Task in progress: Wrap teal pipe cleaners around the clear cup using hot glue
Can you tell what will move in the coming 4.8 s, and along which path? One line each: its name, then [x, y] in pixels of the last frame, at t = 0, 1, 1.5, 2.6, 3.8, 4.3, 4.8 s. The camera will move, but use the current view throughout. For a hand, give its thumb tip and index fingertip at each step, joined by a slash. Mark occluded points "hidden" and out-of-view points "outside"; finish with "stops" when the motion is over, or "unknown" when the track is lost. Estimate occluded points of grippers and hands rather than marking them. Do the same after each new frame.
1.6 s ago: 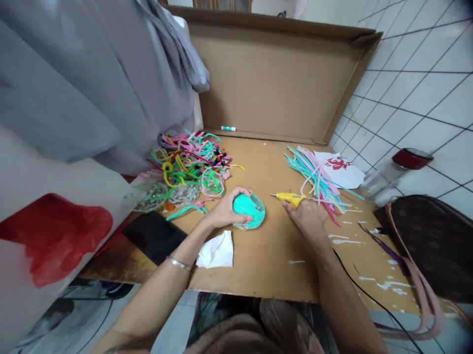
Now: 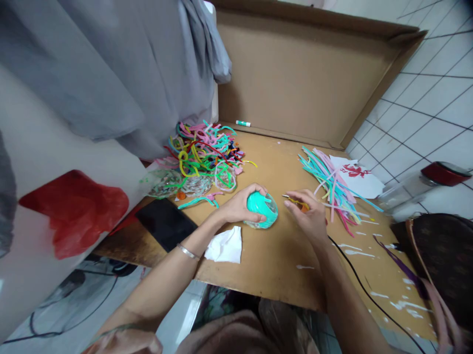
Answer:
yellow hot glue gun: [303, 206] [313, 194] [304, 193] [300, 193] stops
right hand: [287, 200]/[285, 196] [310, 200]/[323, 196] [299, 199]/[308, 201] [297, 201]/[305, 202] stops

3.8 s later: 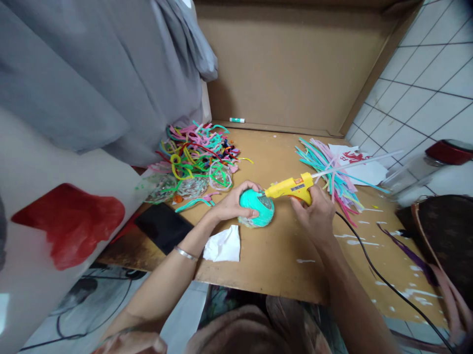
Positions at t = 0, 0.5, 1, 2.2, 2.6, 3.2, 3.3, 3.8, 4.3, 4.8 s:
yellow hot glue gun: [293, 186] [293, 186] [293, 185] [294, 186] [294, 186] [294, 185] [294, 185] [294, 187] [302, 188] [305, 197]
right hand: [293, 196]/[300, 197] [294, 196]/[300, 197] [295, 196]/[302, 198] [296, 195]/[302, 198] [296, 196]/[301, 197] [296, 196]/[302, 199] [296, 195]/[303, 198] [294, 197]/[301, 198] [301, 193]/[312, 193] [296, 191]/[294, 193]

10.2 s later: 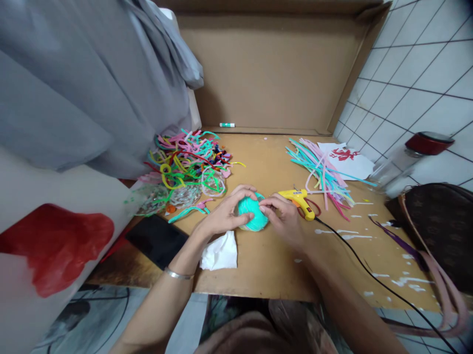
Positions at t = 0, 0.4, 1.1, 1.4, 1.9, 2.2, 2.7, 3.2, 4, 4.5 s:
clear cup wrapped in teal pipe cleaners: [253, 213] [253, 214] [253, 212] [253, 212] [253, 212] [253, 212] [252, 213] [252, 211] [249, 206] [249, 204]
yellow hot glue gun: [298, 199] [298, 199] [298, 199] [298, 199] [298, 199] [298, 199] [298, 199] [298, 199] [299, 187] [294, 184]
left hand: [255, 216]/[257, 203] [256, 215]/[256, 202] [254, 212]/[258, 199] [263, 221]/[258, 198] [261, 219]/[259, 199] [262, 220]/[259, 201] [260, 215]/[259, 201] [259, 214]/[257, 199] [258, 217]/[250, 192] [256, 213]/[249, 189]
right hand: [261, 207]/[258, 210] [262, 206]/[258, 209] [261, 205]/[257, 208] [261, 204]/[258, 207] [262, 202]/[258, 206] [261, 201]/[257, 206] [262, 202]/[257, 207] [267, 200]/[262, 203] [298, 194]/[310, 192] [292, 191]/[301, 195]

